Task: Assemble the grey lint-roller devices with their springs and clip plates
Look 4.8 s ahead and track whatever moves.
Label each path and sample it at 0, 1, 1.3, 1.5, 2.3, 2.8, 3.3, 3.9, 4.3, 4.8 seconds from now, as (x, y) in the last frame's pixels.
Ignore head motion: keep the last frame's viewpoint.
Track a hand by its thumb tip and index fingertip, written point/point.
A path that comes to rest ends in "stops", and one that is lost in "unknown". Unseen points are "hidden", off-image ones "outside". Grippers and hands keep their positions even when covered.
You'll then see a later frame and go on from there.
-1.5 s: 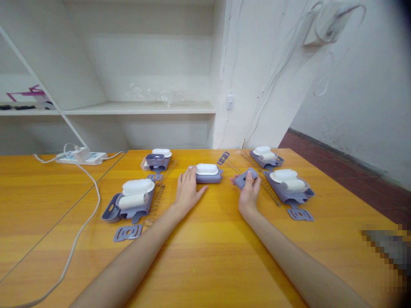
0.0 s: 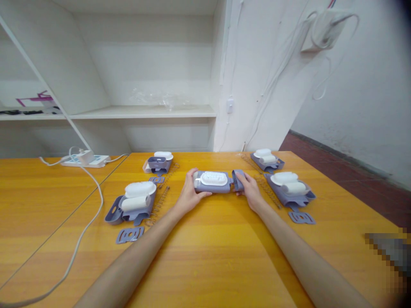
grey oval end cap: (237, 181) (237, 182) (237, 181) (237, 182) (239, 181) (239, 182) (236, 184) (234, 186) (234, 186) (229, 191)
left hand: (210, 193)/(198, 170) (211, 193)/(200, 171) (211, 193)/(200, 171) (212, 194)/(201, 171) (211, 193)/(200, 170) (211, 193)/(202, 171) (210, 194)/(205, 172) (210, 196)/(208, 174) (211, 198)/(208, 175) (210, 189)/(199, 170)
right hand: (237, 174)/(235, 175) (231, 177)/(233, 174) (231, 178)/(232, 175) (231, 178)/(231, 175) (237, 173)/(236, 169) (231, 178)/(236, 174) (232, 179)/(233, 176) (233, 176)/(231, 177) (233, 176)/(231, 176) (226, 183)/(227, 179)

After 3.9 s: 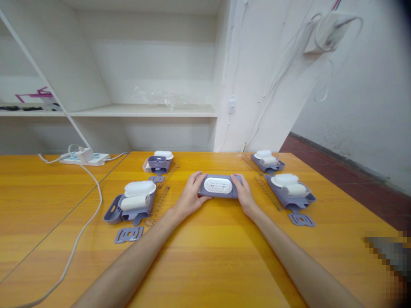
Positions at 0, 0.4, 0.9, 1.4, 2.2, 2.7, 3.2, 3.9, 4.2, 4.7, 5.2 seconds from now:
grey roller housing with white oval mount: (218, 187) (218, 187) (213, 185) (210, 192) (210, 197) (208, 189) (216, 185) (212, 173) (212, 174) (211, 172) (210, 163)
grey oval end cap: (235, 187) (235, 187) (229, 192) (219, 208) (216, 214) (213, 204) (221, 199) (213, 184) (213, 184) (211, 183) (210, 172)
left hand: (211, 197)/(208, 174) (212, 198)/(208, 176) (210, 189)/(200, 170) (215, 200)/(204, 172) (216, 202)/(204, 173) (212, 191)/(199, 179) (215, 200)/(212, 182) (207, 189)/(205, 189) (207, 189)/(206, 190) (208, 191)/(202, 198) (209, 193)/(202, 199)
right hand: (234, 177)/(232, 178) (233, 177)/(232, 177) (227, 184)/(228, 180) (221, 187)/(219, 187) (221, 192)/(217, 190) (215, 196)/(215, 186) (218, 189)/(223, 191) (217, 195)/(213, 187) (217, 194)/(214, 191) (215, 194)/(213, 188) (211, 179)/(212, 175)

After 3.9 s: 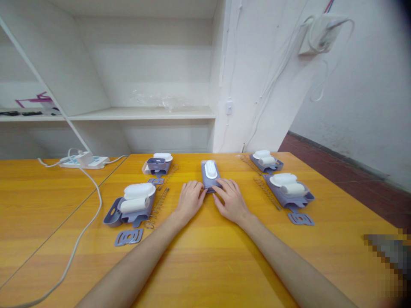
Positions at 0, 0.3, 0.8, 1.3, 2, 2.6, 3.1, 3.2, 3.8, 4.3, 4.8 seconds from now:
grey roller housing with white oval mount: (211, 175) (210, 175) (210, 174) (209, 164) (209, 159) stops
grey oval end cap: (212, 185) (212, 185) (210, 184) (209, 173) (209, 168) stops
white oval mount: (283, 179) (283, 179) (283, 179) (283, 179) (283, 179) (283, 179) (283, 179) (283, 179) (283, 179) (283, 179) (274, 176)
left hand: (206, 190)/(204, 191) (206, 190)/(205, 191) (207, 192)/(201, 200) stops
right hand: (216, 196)/(212, 188) (216, 195)/(213, 192) (214, 195)/(212, 189) (210, 180)/(211, 176) (210, 178)/(212, 174) (212, 196)/(214, 201) (212, 197)/(214, 202) (212, 197)/(214, 201) (223, 183)/(224, 188) (263, 178)/(280, 170) (265, 175)/(279, 174)

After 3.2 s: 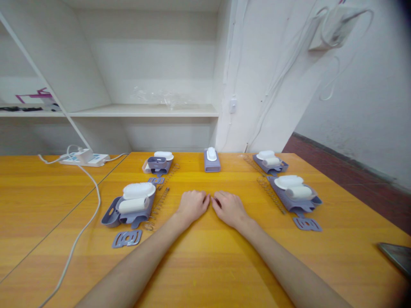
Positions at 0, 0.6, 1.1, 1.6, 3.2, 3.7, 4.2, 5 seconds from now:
grey roller housing: (295, 199) (295, 199) (295, 199) (295, 199) hidden (242, 186) (217, 218) (207, 208)
white oval mount: (288, 181) (288, 181) (288, 181) (280, 178) (224, 188) stops
left hand: (210, 195)/(202, 201) (210, 195)/(203, 201) (210, 195)/(203, 201) (210, 195)/(203, 201) (210, 195)/(202, 201) (208, 193)/(203, 199) (201, 182)/(200, 192) (202, 182)/(194, 195)
right hand: (214, 198)/(216, 203) (225, 184)/(227, 190) (267, 179)/(286, 172) (269, 176)/(284, 175) unknown

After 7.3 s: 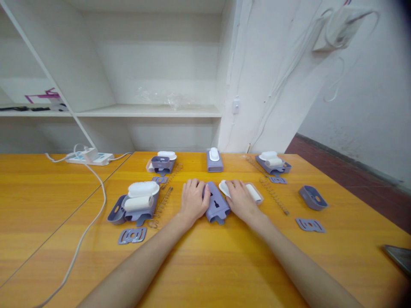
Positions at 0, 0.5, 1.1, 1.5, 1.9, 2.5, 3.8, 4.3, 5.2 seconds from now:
grey roller housing: (216, 204) (214, 209) (210, 207) (209, 209) (211, 207) (212, 205) (210, 189) (214, 186) (213, 185)
white oval mount: (225, 188) (216, 193) (211, 196) (212, 198) (211, 199) (213, 197) (210, 182) (212, 178) (212, 178)
white roll: (254, 193) (254, 193) (254, 193) (254, 193) (254, 193) (254, 193) (254, 193) (254, 193) (247, 184)
translucent pink oval lid: (255, 196) (255, 196) (255, 196) (255, 196) (255, 196) (255, 196) (255, 196) (250, 190) (244, 182)
left hand: (208, 187)/(206, 191) (205, 191)/(207, 188) (204, 188)/(207, 188) (206, 184)/(210, 185) (205, 183)/(208, 182) (208, 186)/(211, 180) (218, 193)/(206, 172) (215, 193)/(210, 175) (204, 193)/(210, 176)
right hand: (229, 194)/(225, 184) (217, 195)/(214, 185) (211, 202)/(209, 190) (212, 210)/(208, 184) (215, 214)/(210, 183) (215, 212)/(213, 182) (219, 191)/(219, 178) (236, 186)/(238, 175) (247, 178)/(242, 177)

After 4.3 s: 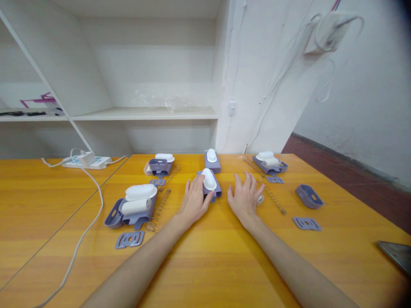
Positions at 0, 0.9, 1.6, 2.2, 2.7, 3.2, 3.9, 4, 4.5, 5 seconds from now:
grey roller housing: (211, 187) (211, 186) (202, 183) (203, 182) (203, 182) (205, 183) (212, 189) (214, 190) (212, 187) (210, 185)
white roll: (259, 198) (241, 185) (247, 184) (249, 181) (246, 182) (242, 185) (233, 188) (234, 185) (228, 176) (224, 176)
translucent pink oval lid: (246, 191) (240, 182) (247, 180) (242, 180) (243, 178) (245, 180) (250, 184) stops
left hand: (212, 194)/(207, 176) (201, 194)/(207, 177) (192, 189)/(193, 174) (205, 190)/(197, 176) (202, 192)/(195, 175) (207, 190)/(196, 178) (213, 196)/(204, 179) (215, 198)/(205, 180) (210, 193)/(205, 179) (210, 192)/(202, 178)
right hand: (233, 187)/(235, 176) (244, 178)/(239, 178) (252, 173)/(244, 177) (241, 177)/(247, 173) (243, 177)/(245, 170) (239, 181)/(237, 175) (235, 180)/(231, 176) (236, 179)/(232, 176) (226, 175)/(225, 173) (223, 173)/(221, 172)

